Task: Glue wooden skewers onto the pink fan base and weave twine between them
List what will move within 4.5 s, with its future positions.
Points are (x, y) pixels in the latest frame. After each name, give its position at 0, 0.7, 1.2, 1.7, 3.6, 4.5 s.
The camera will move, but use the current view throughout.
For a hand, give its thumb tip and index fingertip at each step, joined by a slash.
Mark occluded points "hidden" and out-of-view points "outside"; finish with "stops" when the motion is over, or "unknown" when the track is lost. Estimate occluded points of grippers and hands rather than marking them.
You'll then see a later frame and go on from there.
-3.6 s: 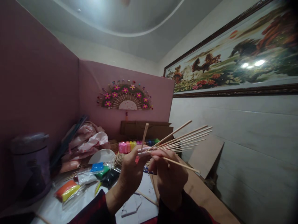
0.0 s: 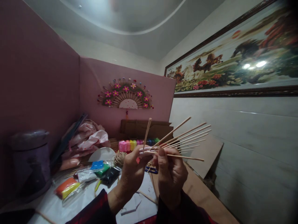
pink fan base with wooden skewer ribs: (148, 151) (148, 150) (148, 150) (147, 150) (145, 147) (121, 127)
single wooden skewer: (177, 156) (178, 155) (179, 162) (181, 166) (149, 193) hidden
left hand: (151, 154)/(153, 150) (153, 154)/(154, 150) (150, 154)/(152, 148) (150, 154)/(151, 147) (149, 151)/(147, 143) (124, 126)/(120, 121)
right hand: (159, 152)/(158, 153) (163, 151)/(161, 153) (161, 155)/(158, 156) (161, 158)/(159, 157) (147, 179)/(142, 175) (161, 171)/(155, 168)

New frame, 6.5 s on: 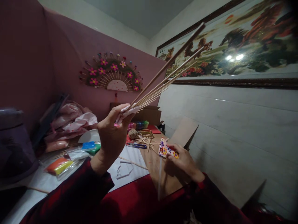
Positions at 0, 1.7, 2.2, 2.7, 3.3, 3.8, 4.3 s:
pink fan base with wooden skewer ribs: (128, 113) (144, 126) (143, 127) (144, 128) (142, 129) (142, 129) (145, 129)
floral hot glue gun: (167, 151) hidden hidden (181, 153) (179, 151) (178, 151) hidden
left hand: (134, 113)/(131, 106) (147, 130)/(149, 123) (149, 128)/(150, 125) (148, 128)/(146, 129) (148, 130)/(149, 128) (146, 131)/(150, 129) (149, 130)/(149, 130)

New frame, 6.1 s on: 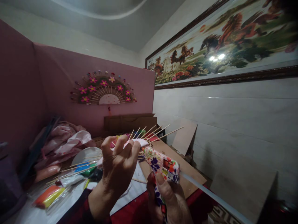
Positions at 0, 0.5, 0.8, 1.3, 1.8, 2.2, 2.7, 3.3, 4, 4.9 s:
pink fan base with wooden skewer ribs: (133, 144) (133, 144) (133, 145) (134, 145) (136, 145) (137, 146) (129, 140) (122, 135) (126, 136) (134, 135)
floral hot glue gun: (161, 166) (162, 165) (163, 166) (166, 165) (171, 164) (169, 165) (196, 164) (164, 158) (166, 160) (166, 160)
left hand: (135, 146)/(141, 144) (137, 146)/(142, 144) (137, 146)/(143, 145) (138, 146)/(143, 145) (139, 145)/(141, 147) (139, 145)/(140, 146) (131, 139)/(129, 138) (125, 134)/(119, 129) (126, 136)/(122, 132) (132, 141)/(128, 137)
right hand: (157, 182)/(153, 182) (160, 170)/(153, 192) (162, 168)/(151, 188) (166, 170)/(154, 179) (171, 167)/(159, 180) (170, 169)/(155, 181) (192, 171)/(173, 164) (168, 161)/(165, 153) (127, 152)/(123, 156) (141, 139)/(137, 138)

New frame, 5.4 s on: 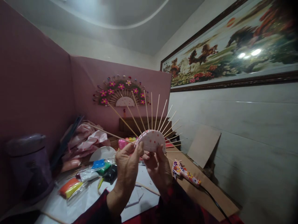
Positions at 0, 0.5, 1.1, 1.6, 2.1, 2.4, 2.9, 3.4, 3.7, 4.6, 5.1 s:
pink fan base with wooden skewer ribs: (151, 142) (155, 143) (156, 143) (158, 147) (158, 144) (156, 142) (158, 142) (159, 144) (158, 146) (149, 146) (143, 143)
left hand: (144, 143)/(144, 144) (148, 149)/(146, 149) (150, 153)/(151, 149) (153, 155)/(157, 152) (153, 154)/(154, 151) (151, 150)/(149, 146) (151, 152)/(150, 155) (153, 157)/(151, 161) (151, 152)/(150, 158) (146, 148)/(149, 153) (140, 149)/(145, 144)
right hand: (159, 144)/(154, 144) (160, 144)/(153, 140) (162, 145)/(158, 137) (163, 147)/(161, 139) (163, 143)/(157, 140) (162, 142)/(155, 141) (164, 139)/(159, 141) (163, 138)/(159, 144) (160, 139)/(157, 144) (146, 147)/(147, 144) (150, 150)/(150, 154)

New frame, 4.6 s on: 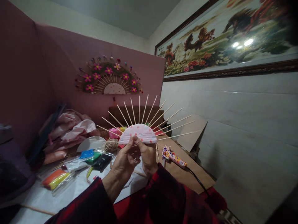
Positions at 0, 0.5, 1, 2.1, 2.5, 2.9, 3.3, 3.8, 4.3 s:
pink fan base with wooden skewer ribs: (138, 135) (132, 132) (130, 137) (132, 135) (143, 132) (146, 130) (141, 133) (133, 130) (134, 132)
left hand: (135, 137)/(138, 141) (129, 138)/(134, 133) (136, 144)/(137, 134) (135, 145)/(135, 143) (143, 145)/(142, 148) (139, 149)/(147, 139) (136, 143)/(141, 134) (130, 134)/(134, 129) (132, 134)/(132, 130)
right hand: (135, 135)/(137, 133) (138, 139)/(139, 142) (134, 145)/(138, 134) (133, 148)/(136, 134) (147, 133)/(150, 136) (153, 133)/(157, 136) (144, 134)/(146, 139) (141, 138)/(146, 133) (141, 141)/(145, 134)

